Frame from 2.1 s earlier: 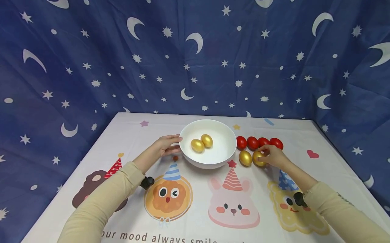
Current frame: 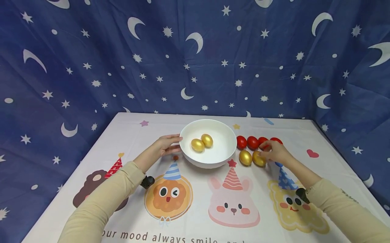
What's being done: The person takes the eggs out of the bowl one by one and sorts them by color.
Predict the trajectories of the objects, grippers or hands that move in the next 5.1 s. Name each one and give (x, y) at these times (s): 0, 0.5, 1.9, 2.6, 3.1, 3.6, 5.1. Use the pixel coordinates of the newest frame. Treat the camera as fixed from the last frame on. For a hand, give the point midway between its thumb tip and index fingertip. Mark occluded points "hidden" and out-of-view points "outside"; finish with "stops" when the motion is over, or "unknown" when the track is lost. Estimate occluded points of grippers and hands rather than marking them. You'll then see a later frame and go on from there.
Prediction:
right hand: (258, 151) (254, 145) (218, 128) (202, 128) (200, 131) (202, 135) (201, 134)

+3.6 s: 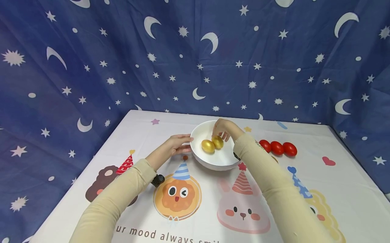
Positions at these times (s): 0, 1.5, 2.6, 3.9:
gold egg: (218, 142) (217, 136) (221, 135) (226, 138)
right hand: (213, 136) (212, 135) (215, 132) (222, 135)

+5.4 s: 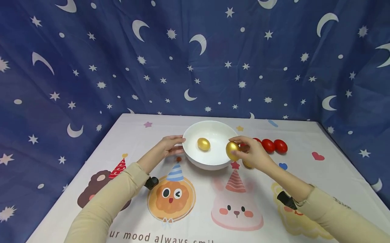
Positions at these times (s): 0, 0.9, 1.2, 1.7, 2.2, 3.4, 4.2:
gold egg: (233, 151) (256, 159) (265, 162) (278, 161) (280, 158) (277, 161) (276, 161)
right hand: (231, 147) (253, 155) (262, 157) (273, 157) (275, 154) (271, 158) (271, 156)

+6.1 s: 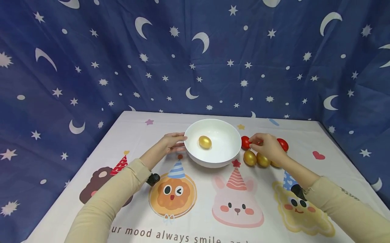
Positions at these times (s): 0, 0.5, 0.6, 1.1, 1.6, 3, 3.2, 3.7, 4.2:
right hand: (249, 144) (238, 140) (236, 139) (230, 138) (221, 138) (206, 132) (204, 131) (200, 135) (199, 140)

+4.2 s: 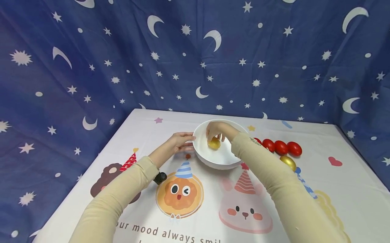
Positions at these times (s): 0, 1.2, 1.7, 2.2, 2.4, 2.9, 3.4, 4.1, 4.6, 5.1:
gold egg: (214, 143) (214, 138) (216, 138) (217, 137) (218, 137) (221, 140) (224, 138) (241, 146) (261, 149) (284, 154)
right hand: (208, 140) (208, 139) (210, 137) (211, 136) (212, 136) (215, 138) (219, 135) (236, 142) (255, 146) (277, 150)

